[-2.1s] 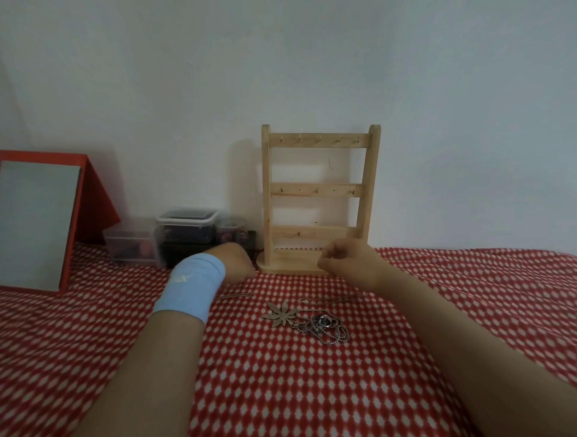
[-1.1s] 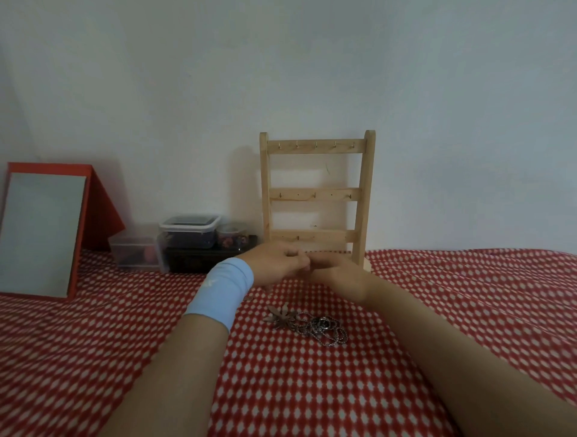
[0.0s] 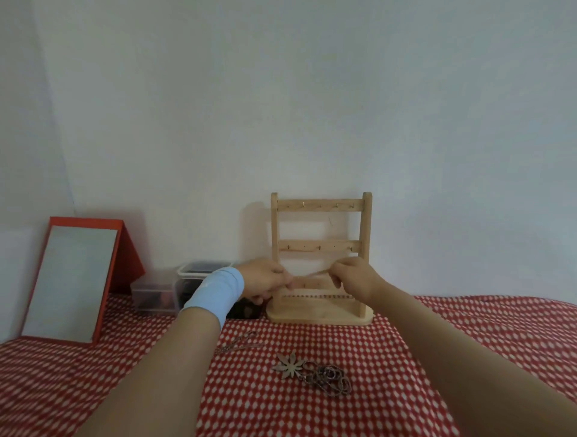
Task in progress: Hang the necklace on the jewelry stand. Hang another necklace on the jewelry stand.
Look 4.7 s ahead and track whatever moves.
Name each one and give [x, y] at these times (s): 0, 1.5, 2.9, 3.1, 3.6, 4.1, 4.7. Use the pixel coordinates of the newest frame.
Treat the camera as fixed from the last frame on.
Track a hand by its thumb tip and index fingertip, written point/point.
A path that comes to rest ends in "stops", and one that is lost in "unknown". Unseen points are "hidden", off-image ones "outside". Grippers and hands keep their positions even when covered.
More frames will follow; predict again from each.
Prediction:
thin silver chain necklace with open ends: [309, 275] [305, 206] stops
thin silver looped chain necklace: [238, 343] [238, 343] [261, 316] [275, 292] [292, 282] [281, 283] [283, 284]
left hand: [293, 277]/[293, 291] [281, 224]/[282, 242] [272, 297]/[271, 312] [292, 270]/[288, 287] [288, 259]/[292, 267] [271, 253]/[268, 266] [279, 280]/[285, 281]
right hand: [335, 271]/[343, 282] [330, 222]/[328, 234] [271, 308]/[267, 310] [292, 279]/[288, 290] [293, 279]/[299, 293] [311, 250]/[320, 264] [295, 259]/[285, 271]

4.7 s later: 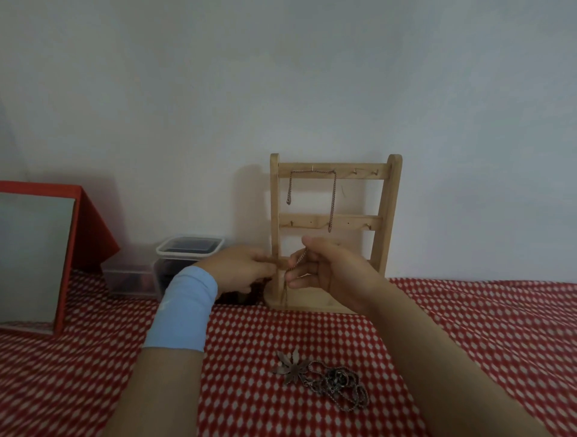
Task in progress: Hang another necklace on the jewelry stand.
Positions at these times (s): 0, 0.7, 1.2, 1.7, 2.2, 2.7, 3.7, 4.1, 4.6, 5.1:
thin silver looped chain necklace: [287, 278] [297, 290] [315, 251] [377, 157] [377, 168] [372, 186] [368, 158] [351, 208] [373, 220] [370, 249]
left hand: [279, 264]/[287, 264] [306, 265]/[305, 284] [307, 249]/[303, 268] [336, 163]/[344, 181] [338, 164]/[347, 189] [350, 213]/[357, 226] [369, 140]/[361, 101] [371, 166]/[371, 186] [361, 212]/[360, 235] [357, 261]/[358, 277]
right hand: [301, 240]/[288, 254] [301, 265]/[294, 261] [325, 246]/[336, 259] [402, 152]/[397, 177] [398, 168]/[418, 192] [371, 221]/[370, 237] [389, 112]/[373, 134] [395, 153]/[406, 161] [410, 216]/[396, 233] [372, 261]/[365, 282]

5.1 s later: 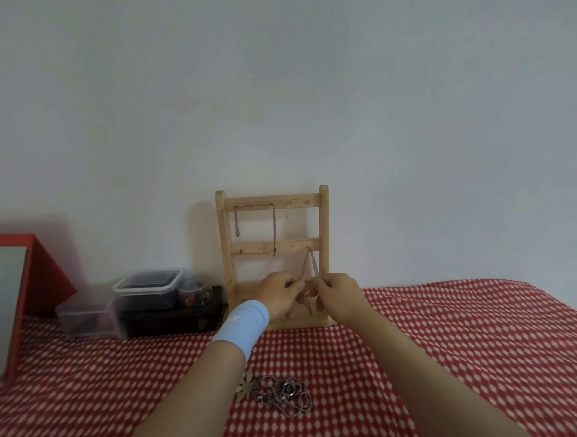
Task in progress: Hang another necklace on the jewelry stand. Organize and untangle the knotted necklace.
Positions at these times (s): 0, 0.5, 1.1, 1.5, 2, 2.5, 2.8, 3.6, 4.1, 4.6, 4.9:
tangled silver necklace with leaf pendant: [277, 393] [277, 393] [278, 394] [249, 365] [227, 361] [233, 367] [232, 344] [223, 342] [217, 346] [215, 350] [213, 350]
left hand: [302, 279]/[303, 293] [302, 286]/[302, 298] [252, 392]/[249, 367] [231, 329]/[227, 322] [168, 352]/[176, 350] [225, 372]/[232, 349] [231, 340]/[227, 348] [233, 324]/[236, 325] [222, 304]/[228, 311] stops
right hand: [315, 278]/[310, 297] [303, 295]/[307, 308] [257, 391]/[262, 369] [234, 339]/[229, 337] [231, 358]/[232, 358] [236, 363]/[235, 355] [238, 330]/[232, 332] [241, 295]/[234, 299] [239, 328]/[226, 308] [225, 317]/[221, 319] [231, 328]/[227, 334]

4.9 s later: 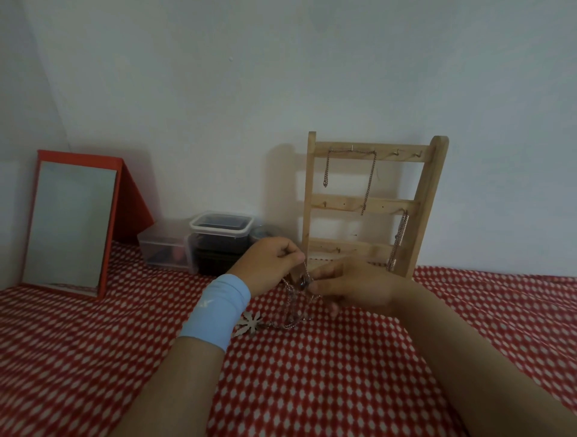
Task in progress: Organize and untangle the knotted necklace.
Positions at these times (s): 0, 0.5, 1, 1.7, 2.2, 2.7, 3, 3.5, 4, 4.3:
tangled silver necklace with leaf pendant: [293, 302] [291, 302] [298, 302] [293, 294] [292, 279] [291, 283] [293, 287] [301, 299] stops
left hand: [302, 253]/[304, 262] [313, 275]/[307, 272] [303, 261]/[305, 283] [302, 243]/[308, 255] [289, 243]/[295, 244] [296, 253]/[297, 260] [292, 244]/[300, 256] [302, 251]/[307, 259] [306, 255]/[306, 251] [308, 259]/[310, 253]
right hand: [310, 283]/[303, 288] [313, 276]/[305, 274] [313, 274]/[310, 287] [305, 254]/[291, 265] [317, 245]/[311, 264] [330, 234]/[317, 246] [328, 251]/[330, 268] [306, 272]/[300, 278] [310, 253]/[303, 253] [315, 242]/[303, 251]

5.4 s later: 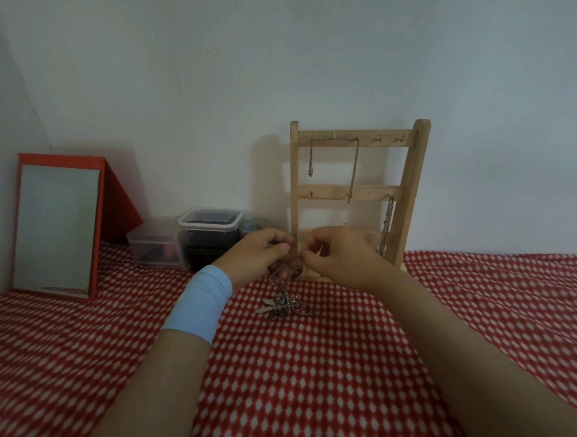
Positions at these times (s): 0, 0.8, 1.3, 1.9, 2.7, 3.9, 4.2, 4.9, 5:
tangled silver necklace with leaf pendant: [286, 290] [300, 285] [296, 303] [289, 298] [285, 283] [286, 284] [292, 282] [294, 295] [294, 292]
left hand: [287, 248]/[296, 246] [263, 270]/[273, 265] [209, 280]/[205, 287] [276, 310]/[275, 300] [265, 258]/[262, 265] [294, 269]/[290, 276] [290, 268]/[291, 276] [291, 270]/[290, 273] [289, 272]/[287, 260]
right hand: [302, 253]/[302, 260] [298, 286]/[305, 297] [301, 287]/[314, 297] [302, 301]/[297, 290] [292, 263]/[289, 287] [294, 264]/[296, 236] [300, 270]/[300, 241] [297, 275]/[295, 282] [298, 266]/[298, 282]

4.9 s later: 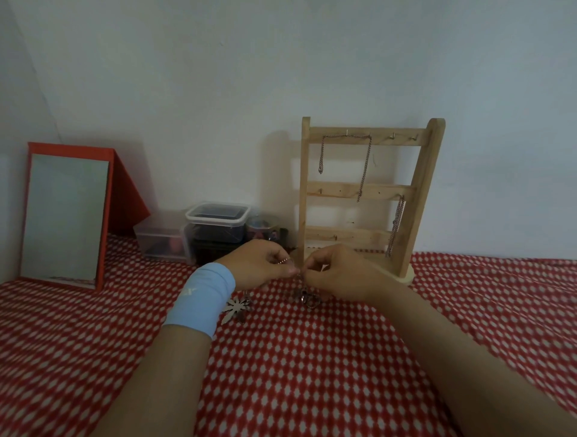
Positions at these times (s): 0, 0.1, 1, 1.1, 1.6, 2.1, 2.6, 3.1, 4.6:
tangled silver necklace with leaf pendant: [300, 292] [301, 289] [300, 288] [300, 289] [297, 290] [297, 290] [308, 286] [296, 288] [285, 265]
left hand: [298, 267]/[297, 270] [296, 269]/[294, 257] [302, 258]/[304, 261] [303, 257]/[305, 261] [302, 263]/[302, 268] [294, 246]/[297, 252] [295, 250]/[297, 252] [301, 251]/[304, 256] [283, 238]/[286, 249]
right hand: [304, 272]/[302, 280] [305, 264]/[305, 279] [307, 252]/[307, 248] [305, 248]/[305, 259] [307, 275]/[302, 272] [302, 271]/[300, 273] [301, 260]/[313, 277] [304, 259]/[297, 259] [313, 269]/[306, 268]

